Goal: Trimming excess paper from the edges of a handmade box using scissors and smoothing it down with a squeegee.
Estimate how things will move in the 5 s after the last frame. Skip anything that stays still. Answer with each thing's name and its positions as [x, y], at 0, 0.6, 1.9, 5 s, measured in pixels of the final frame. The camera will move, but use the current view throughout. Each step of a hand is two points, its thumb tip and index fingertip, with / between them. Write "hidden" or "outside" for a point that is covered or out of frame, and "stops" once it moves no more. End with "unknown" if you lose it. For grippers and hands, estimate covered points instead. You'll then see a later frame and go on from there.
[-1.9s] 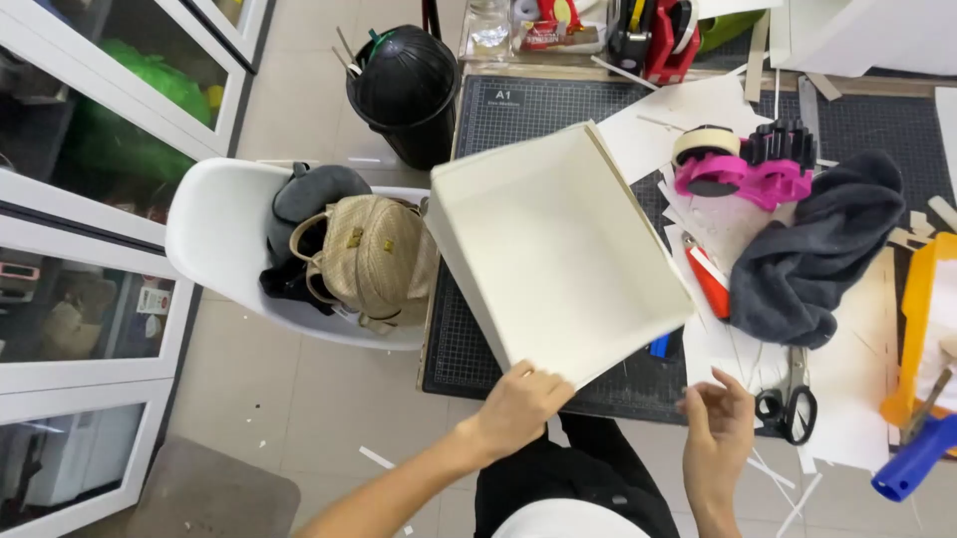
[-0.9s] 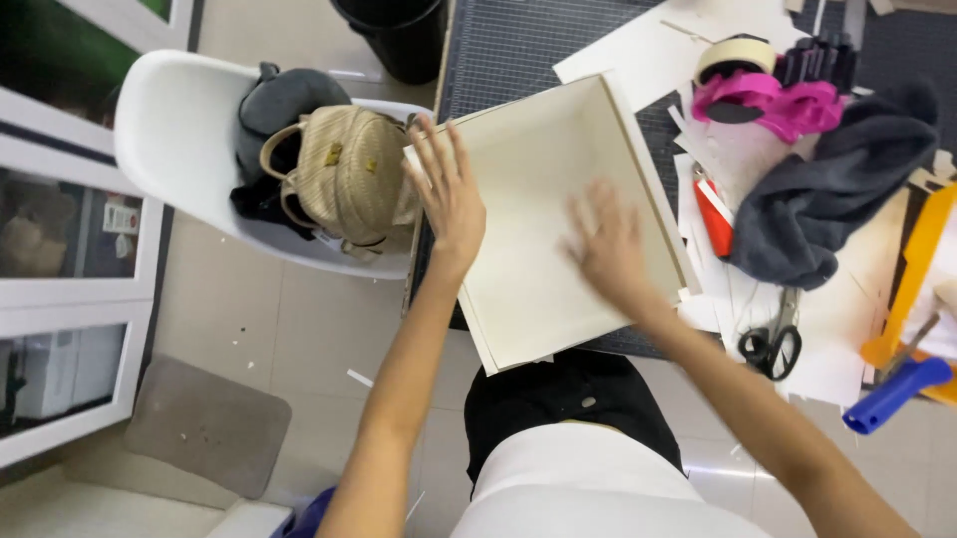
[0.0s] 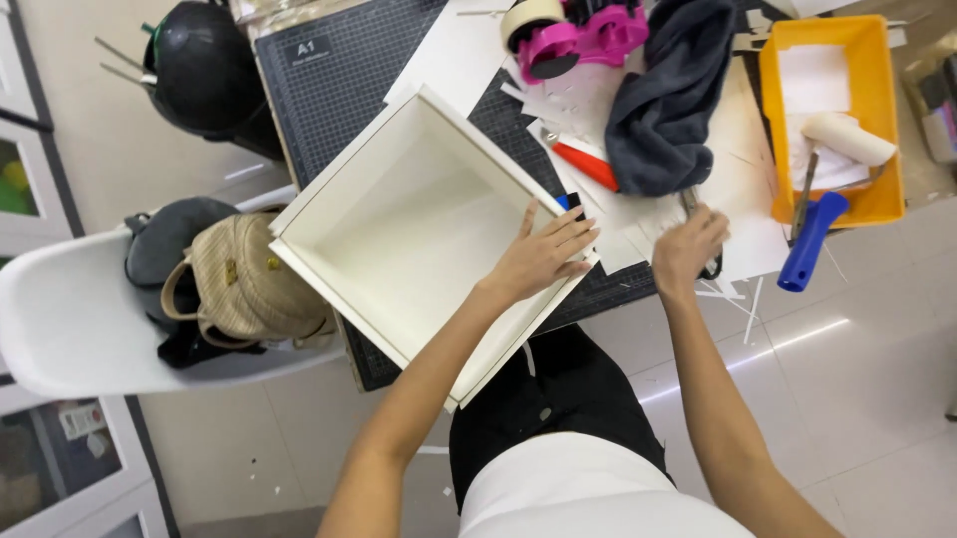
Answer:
white paper-covered cardboard box: [431, 247] [436, 242] [437, 242] [463, 245]
black-handled scissors: [697, 224] [677, 277] [656, 275] [588, 217]
left hand: [593, 270]/[598, 231] [598, 246]/[595, 238] [576, 201]/[607, 200] [317, 212]/[332, 180]
right hand: [690, 226]/[698, 204] [660, 310]/[686, 271] [659, 314]/[657, 267] [576, 315]/[560, 328]

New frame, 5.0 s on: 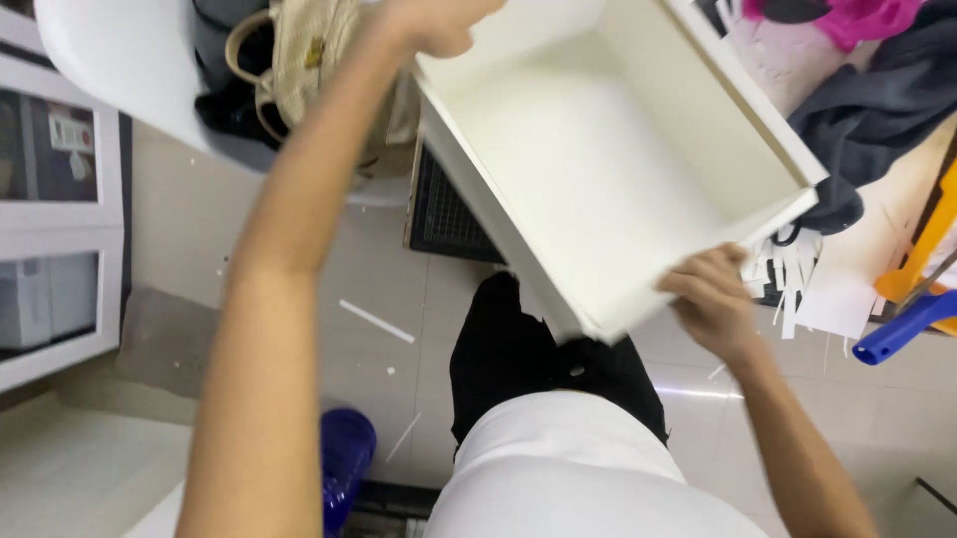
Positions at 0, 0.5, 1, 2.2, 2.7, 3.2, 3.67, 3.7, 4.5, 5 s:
white paper-covered cardboard box: [606, 161] [606, 180] [598, 141] [598, 145] [607, 145] [632, 177] [633, 195] [632, 195] [600, 152] [598, 149]
black-handled scissors: [783, 235] [783, 235] [783, 235] [778, 183] [814, 256] [804, 299] [784, 291] [783, 290] [559, 126] [476, 92]
left hand: [464, 41]/[496, 14] outside/[491, 33] [595, 96]/[574, 41] [616, 272]/[642, 249] [710, 285]/[708, 273] [715, 285]/[708, 287] [718, 290]/[708, 289] [719, 290]/[709, 288] [471, 48]/[462, 19] [458, 7]/[444, 16]
right hand: [676, 289]/[659, 293] [737, 160]/[740, 137] [622, 95]/[652, 64] [769, 228]/[801, 194] [769, 286]/[814, 236] [799, 325]/[798, 285] [799, 299]/[783, 281] [795, 302]/[783, 283] [557, 181]/[568, 129] [462, 139]/[478, 93]

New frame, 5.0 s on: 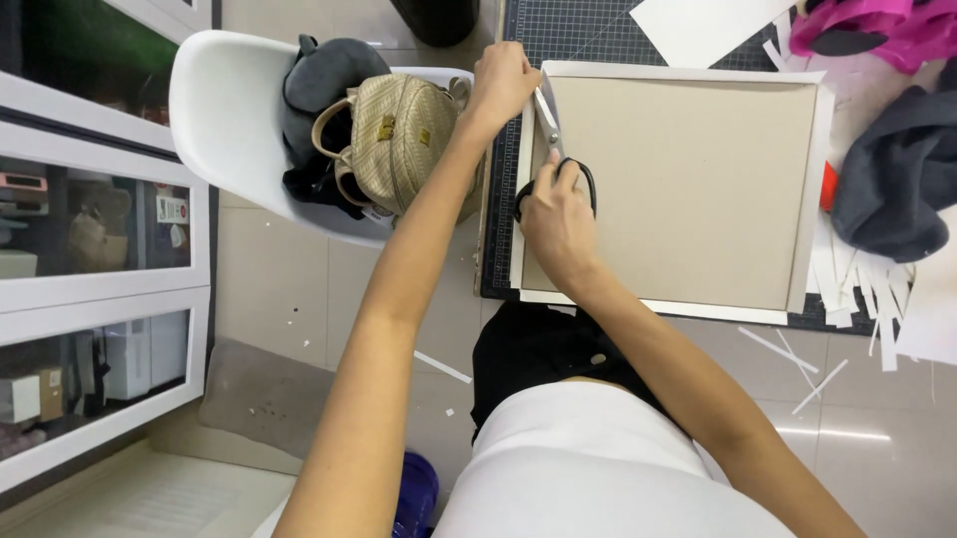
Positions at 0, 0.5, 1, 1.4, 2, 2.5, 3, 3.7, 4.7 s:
white paper-covered cardboard box: [673, 190] [671, 190] [658, 194] [597, 200] [657, 147] [675, 146] [681, 146] [685, 139] [642, 164]
black-handled scissors: [553, 149] [555, 143] [893, 271] [897, 283] stops
wooden glue brush: outside outside outside outside outside outside outside outside [713, 323]
left hand: [528, 74]/[517, 85] [513, 71]/[512, 81] [539, 208]/[504, 226] [496, 252]/[501, 273] [587, 245]/[589, 246] [662, 328]/[665, 290] [654, 315]/[664, 312] [641, 303]/[638, 306] [614, 296]/[615, 246]
right hand: [541, 192]/[556, 150] [562, 197]/[563, 153] [893, 311]/[900, 277] outside outside outside outside outside [663, 288]/[663, 304]

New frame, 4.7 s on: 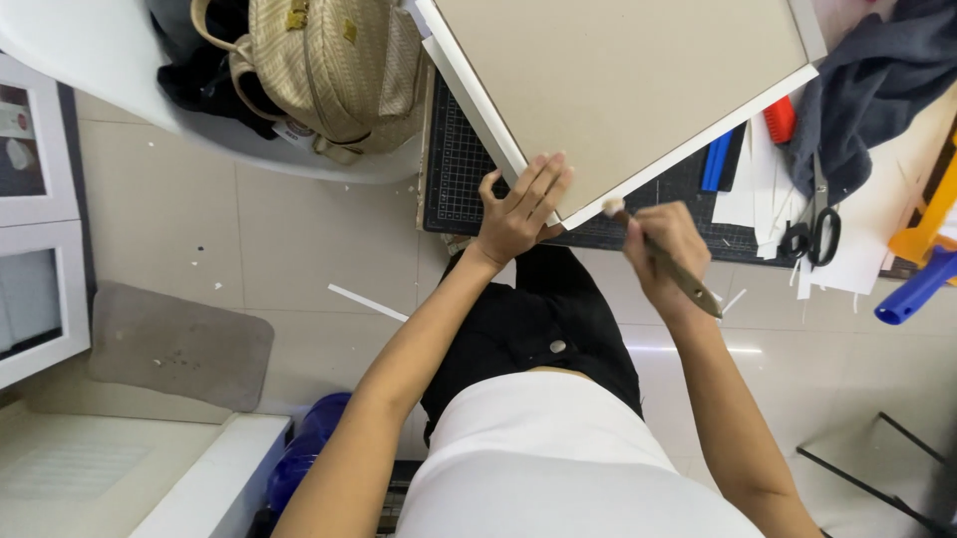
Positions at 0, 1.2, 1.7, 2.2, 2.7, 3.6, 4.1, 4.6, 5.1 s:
white paper-covered cardboard box: [613, 75] [616, 72] [621, 86] [622, 89] [622, 86] [616, 58] [639, 28] [641, 27] [656, 25]
wooden glue brush: [665, 259] [697, 224] [642, 255] [610, 275] [695, 233] [808, 145] [925, 112] [879, 115] [935, 97]
left hand: [572, 230]/[576, 174] [574, 223]/[564, 180] [571, 226]/[563, 185] [570, 229]/[567, 186] [570, 227]/[568, 186] [582, 220]/[566, 181] [603, 211]/[588, 180] [669, 151]/[700, 89] [727, 116]/[755, 72]
right hand: [625, 221]/[625, 238] [659, 197]/[659, 213] [610, 235]/[611, 242] [581, 249]/[585, 258] [660, 201]/[659, 217] [756, 125]/[750, 141] [874, 79]/[856, 95] [807, 101]/[786, 122] [880, 75]/[862, 82]

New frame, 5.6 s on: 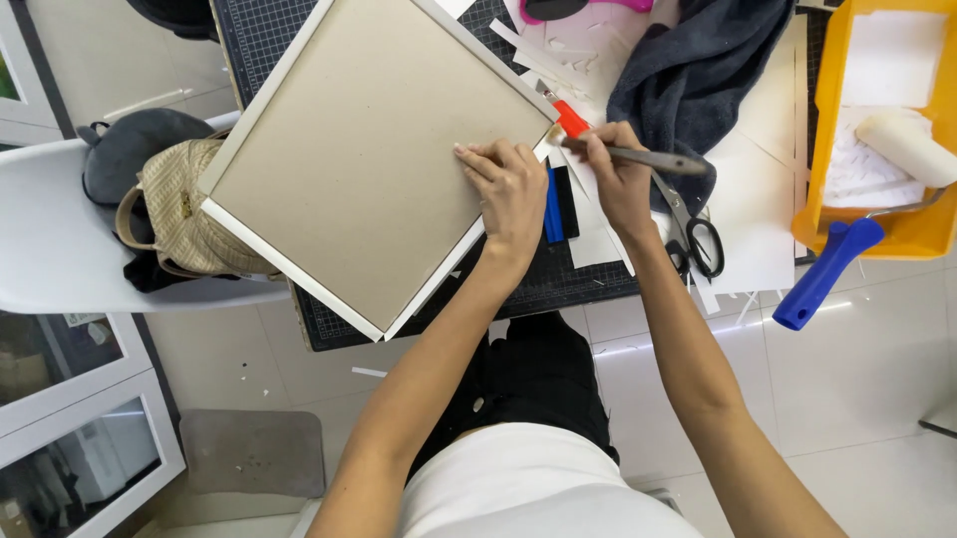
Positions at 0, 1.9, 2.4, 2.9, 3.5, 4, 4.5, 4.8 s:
white paper-covered cardboard box: [380, 161] [372, 155] hidden hidden [364, 120] [345, 135] [339, 166] [358, 158]
wooden glue brush: [628, 152] [909, 182] [882, 146] [912, 182] [736, 270] [530, 271] [397, 320] [452, 287]
left hand: [526, 160]/[501, 165] [274, 75]/[259, 88] unknown
right hand: [596, 130]/[590, 140] [896, 160]/[892, 159] [848, 128]/[854, 138] [889, 152]/[889, 149] [736, 247]/[729, 242] [519, 259]/[507, 263] [373, 303]/[377, 310] [420, 265]/[423, 272]

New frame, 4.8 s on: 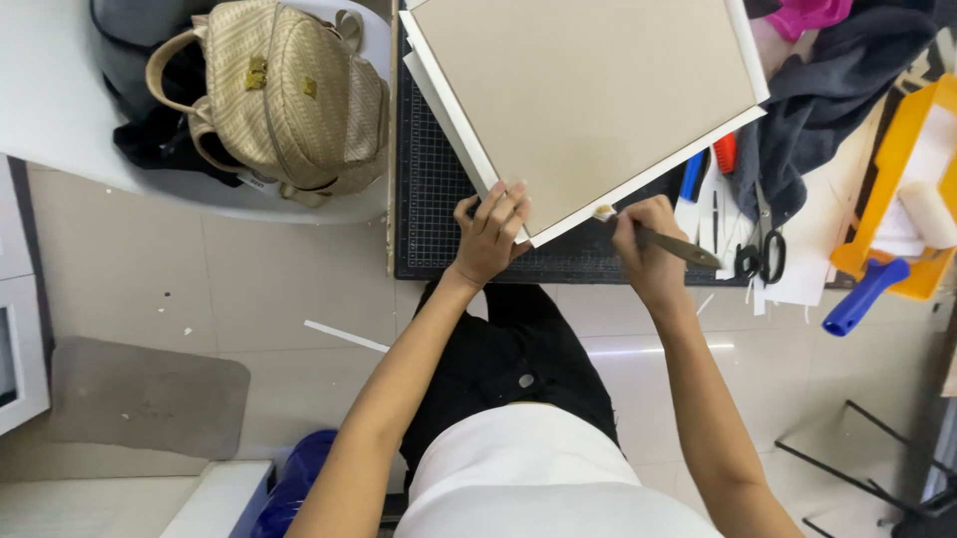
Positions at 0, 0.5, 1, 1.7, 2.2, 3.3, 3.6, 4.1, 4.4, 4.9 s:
white paper-covered cardboard box: [580, 90] [582, 78] [576, 84] [581, 96] [581, 97] [602, 50] [610, 55] [621, 50] [623, 51] [631, 50]
wooden glue brush: [658, 239] [760, 200] [666, 230] [602, 286] [596, 284] [826, 136] [798, 146] [771, 174] [758, 179] [831, 142]
left hand: [537, 244]/[530, 203] [539, 243]/[526, 205] [535, 243]/[522, 210] [537, 241]/[529, 204] [534, 241]/[530, 204] [557, 222]/[547, 199] [650, 180]/[681, 123] [656, 164]/[675, 118] [665, 165]/[677, 118] [708, 139]/[731, 99]
right hand: [622, 212]/[623, 220] [701, 166]/[698, 176] [627, 207]/[624, 218] [556, 256]/[558, 265] [562, 250]/[562, 257] [793, 108]/[780, 124] [756, 118]/[748, 130] [741, 144]/[726, 158] [733, 146]/[719, 160] [816, 112]/[789, 125]

